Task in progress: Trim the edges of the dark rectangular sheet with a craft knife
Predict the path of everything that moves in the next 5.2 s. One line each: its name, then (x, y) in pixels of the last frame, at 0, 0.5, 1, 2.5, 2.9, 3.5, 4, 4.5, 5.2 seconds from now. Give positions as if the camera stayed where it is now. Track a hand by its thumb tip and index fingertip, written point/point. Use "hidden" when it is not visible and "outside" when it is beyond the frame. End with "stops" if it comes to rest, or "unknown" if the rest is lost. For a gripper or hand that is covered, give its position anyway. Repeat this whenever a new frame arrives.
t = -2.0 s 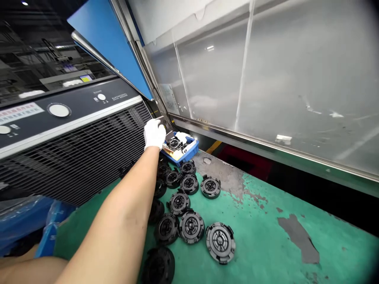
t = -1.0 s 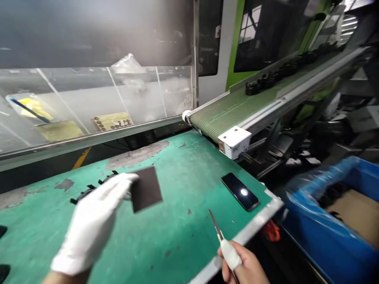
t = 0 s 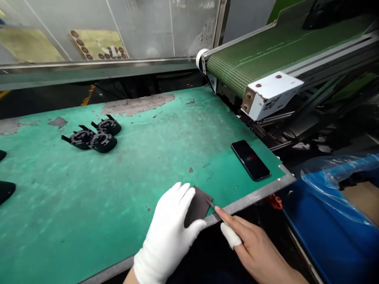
metal craft knife: (220, 219) (224, 217) (226, 218) (218, 226) (214, 213) (214, 225) (224, 223) (213, 218) (211, 222)
left hand: (197, 218)/(193, 191) (201, 220)/(196, 194) (201, 219)/(197, 194) (201, 219)/(195, 194) (204, 222)/(195, 194) (199, 230)/(189, 196) (197, 230)/(192, 203) stops
right hand: (236, 236)/(216, 209) (235, 232)/(217, 208) (231, 231)/(220, 203) (239, 236)/(208, 213) (238, 233)/(209, 208) (238, 239)/(206, 213) (227, 231)/(214, 204) (231, 231)/(208, 208) (233, 233)/(207, 207)

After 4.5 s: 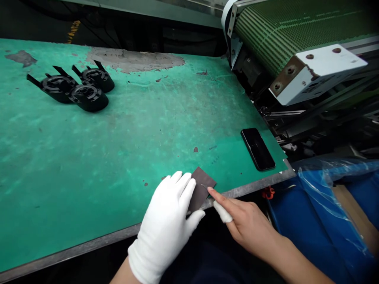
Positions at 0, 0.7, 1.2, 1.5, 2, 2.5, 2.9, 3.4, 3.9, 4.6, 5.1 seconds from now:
metal craft knife: (213, 199) (210, 202) (221, 191) (225, 187) (209, 201) (229, 187) (215, 197) (220, 190) (215, 201) stops
right hand: (230, 213)/(209, 189) (232, 214)/(209, 188) (233, 208)/(214, 185) (236, 204)/(218, 182) (234, 210)/(213, 188) (236, 202)/(221, 180) (233, 209)/(213, 185) (234, 206)/(215, 184) (233, 214)/(210, 191) (231, 215)/(211, 190) (231, 219)/(209, 195)

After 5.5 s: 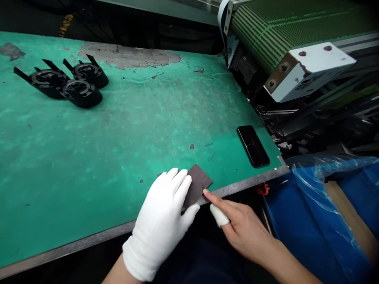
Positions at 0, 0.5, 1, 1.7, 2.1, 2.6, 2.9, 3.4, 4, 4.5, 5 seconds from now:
metal craft knife: (210, 203) (206, 216) (209, 212) (209, 202) (211, 208) (211, 198) (208, 201) (210, 201) (230, 187) (209, 199) (225, 193)
right hand: (224, 217)/(204, 193) (219, 225)/(199, 203) (220, 223)/(200, 200) (223, 219)/(203, 194) (225, 226)/(204, 194) (222, 210)/(208, 188) (223, 211)/(206, 191) (221, 211)/(205, 190) (232, 201)/(220, 181) (225, 209)/(209, 189) (228, 199)/(218, 177)

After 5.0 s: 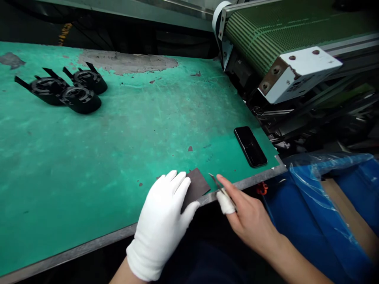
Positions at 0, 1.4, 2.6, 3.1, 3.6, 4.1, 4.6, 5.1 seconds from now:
metal craft knife: (224, 192) (208, 199) (209, 200) (208, 200) (207, 203) (208, 208) (207, 206) (211, 193)
right hand: (227, 198)/(217, 177) (223, 212)/(204, 191) (221, 213)/(204, 192) (220, 212)/(203, 192) (220, 211)/(201, 192) (219, 214)/(200, 197) (223, 217)/(201, 198) (224, 209)/(205, 188)

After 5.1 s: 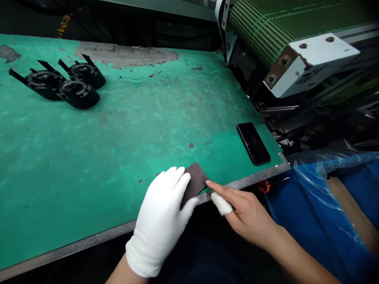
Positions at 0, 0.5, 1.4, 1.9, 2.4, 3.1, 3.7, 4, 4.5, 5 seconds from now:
metal craft knife: (213, 191) (212, 201) (211, 195) (211, 191) (214, 189) (215, 185) (213, 189) (205, 198) (215, 186) (217, 182)
right hand: (225, 207)/(207, 185) (222, 215)/(202, 194) (222, 207)/(207, 183) (222, 203)/(207, 181) (223, 202)/(208, 182) (223, 200)/(210, 182) (221, 201)/(207, 183) (220, 204)/(203, 187) (223, 200)/(208, 181) (225, 197)/(211, 179)

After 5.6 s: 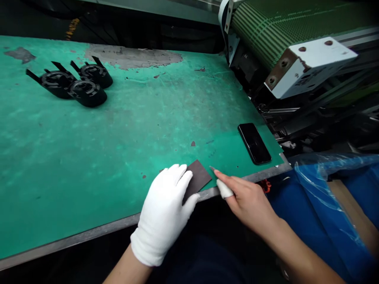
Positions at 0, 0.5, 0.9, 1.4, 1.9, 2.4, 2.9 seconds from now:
metal craft knife: (217, 178) (217, 180) (221, 178) (208, 193) (214, 192) (214, 189) (211, 196)
right hand: (223, 194)/(210, 176) (225, 195)/(210, 177) (229, 186)/(216, 169) (227, 207)/(203, 184) (229, 207)/(207, 185) (227, 203)/(204, 184) (228, 211)/(204, 185)

